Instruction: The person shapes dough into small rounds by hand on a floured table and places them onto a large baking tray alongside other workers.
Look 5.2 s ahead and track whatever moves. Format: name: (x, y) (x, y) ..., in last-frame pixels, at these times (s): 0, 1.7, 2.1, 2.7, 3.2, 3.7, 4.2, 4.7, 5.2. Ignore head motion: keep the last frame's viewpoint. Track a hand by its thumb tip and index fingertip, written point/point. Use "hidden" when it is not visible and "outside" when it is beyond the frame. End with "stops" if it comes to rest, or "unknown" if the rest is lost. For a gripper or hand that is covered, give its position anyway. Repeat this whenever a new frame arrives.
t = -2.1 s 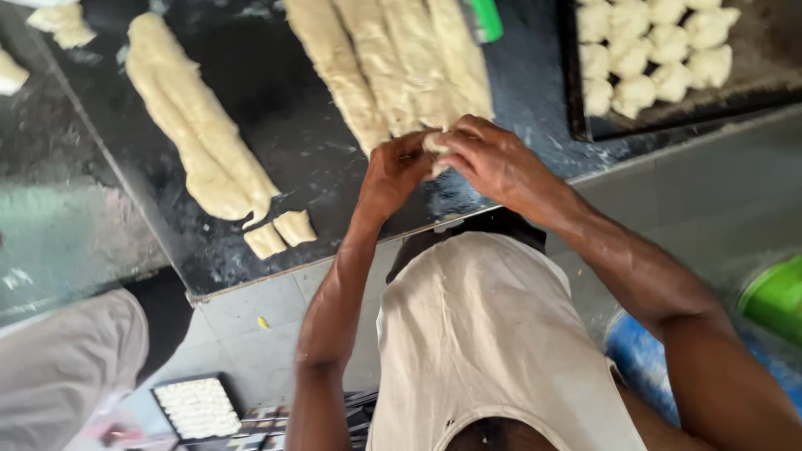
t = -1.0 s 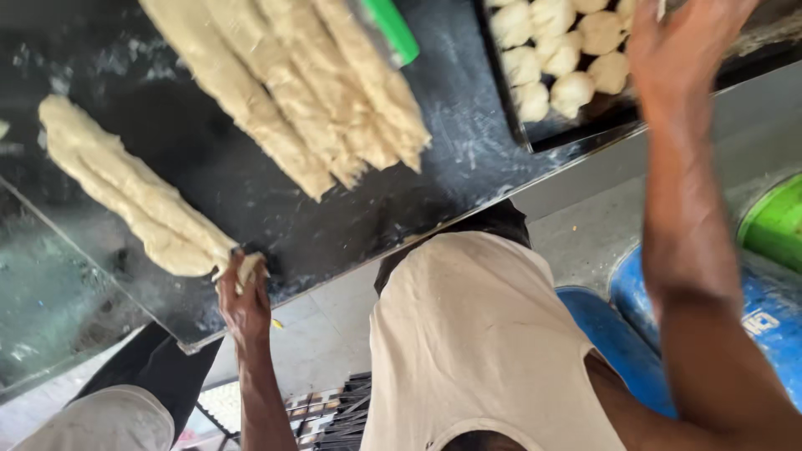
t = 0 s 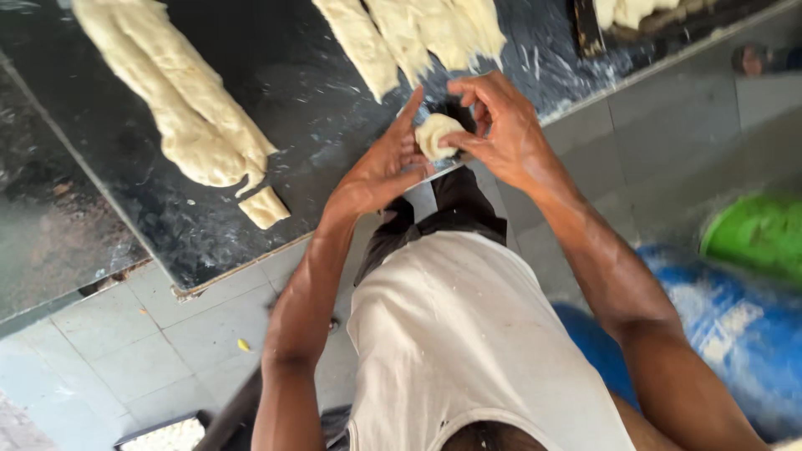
small dough piece: (437, 135) outside hidden hidden hidden hidden hidden hidden hidden
small dough piece: (263, 208) (263, 208) (266, 203) (359, 174) (427, 136) (398, 139) (420, 116) (475, 81) outside
left hand: (425, 167)/(430, 113) outside (326, 164)/(309, 146) (372, 152)/(359, 126) (431, 139)/(432, 124) (387, 156)/(393, 118) (423, 142)/(409, 107) (486, 76)/(478, 64) outside
right hand: (449, 142)/(455, 98) outside outside (509, 36)/(516, 28) (536, 132)/(527, 119) (418, 172)/(398, 153) (431, 132)/(424, 120) (521, 87)/(511, 63) outside

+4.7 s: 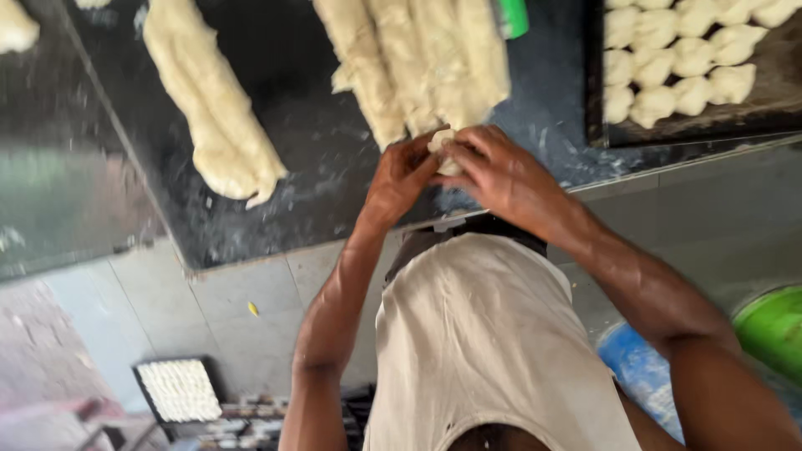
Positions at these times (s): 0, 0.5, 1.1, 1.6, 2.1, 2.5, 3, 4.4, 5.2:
small dough piece: (445, 150) outside hidden hidden hidden hidden hidden hidden hidden
long dough strip: (228, 94) (228, 94) (228, 94) (228, 94) (172, 131) (361, 191) (380, 194) (340, 216) (310, 213)
left hand: (437, 163)/(438, 146) (529, 113)/(550, 94) (286, 197)/(292, 187) (161, 262)/(155, 251) (183, 209)/(54, 177) (298, 236)/(263, 185) (488, 193)/(480, 133) (254, 261)/(216, 219) (244, 263)/(195, 224)
right hand: (461, 183)/(452, 163) outside (590, 36)/outside unknown

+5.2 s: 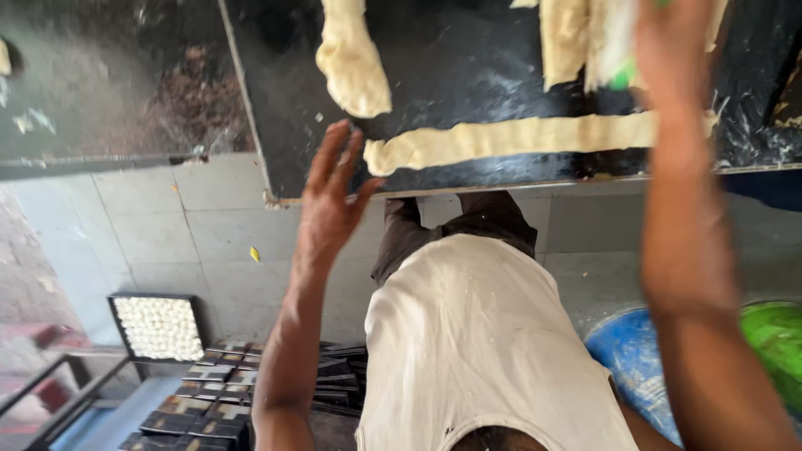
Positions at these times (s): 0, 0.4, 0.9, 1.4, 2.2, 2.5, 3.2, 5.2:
green-handled dough scraper: hidden (360, 110) (499, 109) (620, 104) (740, 74) outside stops
small dough piece: hidden (350, 169) (330, 154) (443, 155) (484, 165) (536, 129) (512, 141) hidden
left hand: (394, 192)/(369, 137) (350, 195)/(321, 155) (335, 177)/(324, 131) (448, 172)/(453, 136) (491, 169)/(472, 128) (533, 139)/(539, 105) (510, 164)/(517, 106) (702, 96)/(716, 68)

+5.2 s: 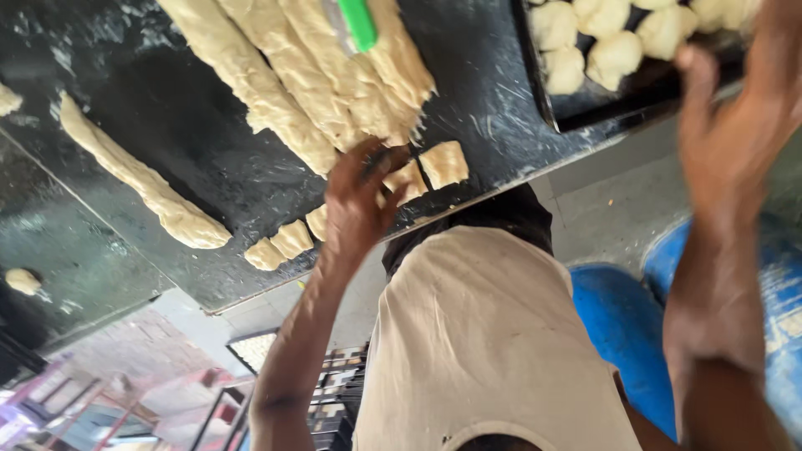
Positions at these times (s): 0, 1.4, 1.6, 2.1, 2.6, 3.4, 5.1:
small dough piece: (400, 161) (400, 161) (400, 161) (400, 161) (400, 161) (400, 161) (342, 186)
small dough piece: (405, 179) (192, 185) (192, 187) (229, 222) (258, 234) (265, 210) hidden
small dough piece: (444, 164) (217, 230) (208, 210) (186, 190) stops
left hand: (410, 165)/(403, 141) (180, 206)/(162, 185) (170, 206)/(157, 183) (211, 247)/(204, 220) (249, 276)/(213, 230) (258, 237)/(241, 213) (313, 218)/(309, 198)
right hand: (720, 26)/(753, 7) (225, 236)/(219, 221) (224, 237)/(213, 222) (262, 186)/(241, 153) (243, 266)/(233, 245) (262, 335)/(259, 341) unknown

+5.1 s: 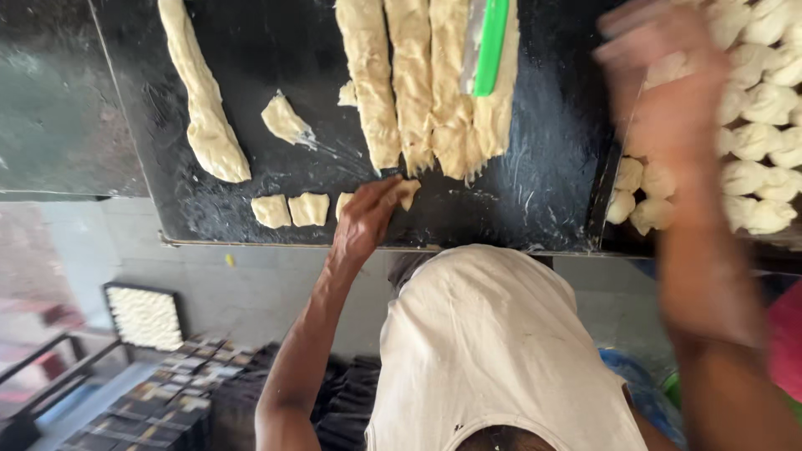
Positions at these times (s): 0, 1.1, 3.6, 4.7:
small dough piece: (345, 207) hidden (342, 166) (295, 202)
small dough piece: (405, 192) (284, 253) hidden hidden
left hand: (393, 207)/(403, 190) (321, 236)/(331, 206) (323, 167)/(332, 153) (302, 220)/(313, 188)

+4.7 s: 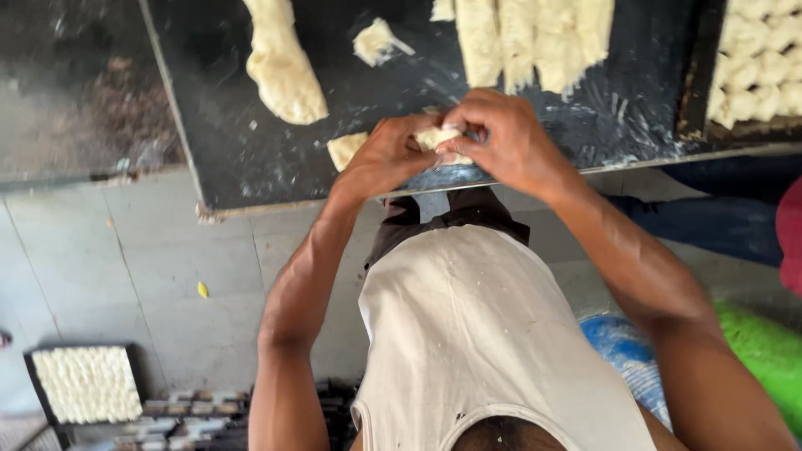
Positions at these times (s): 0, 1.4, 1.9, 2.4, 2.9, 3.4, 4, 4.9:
small dough piece: (469, 124) (469, 124) (469, 124) (458, 73) (406, 96) (453, 115) (504, 92) hidden
small dough piece: (436, 138) (779, 28) hidden hidden hidden hidden hidden hidden
small dough piece: (376, 43) (376, 43) (376, 43) (376, 43) (408, 6) hidden hidden hidden
left hand: (446, 157)/(448, 123) (739, 34)/(786, 7) (512, 29)/(513, 12) (444, 77)/(443, 60) (408, 109)/(382, 75) (453, 131)/(447, 88) (505, 115)/(503, 77) (683, 38)/(716, 13)
right hand: (447, 137)/(458, 115) (768, 25)/outside unknown

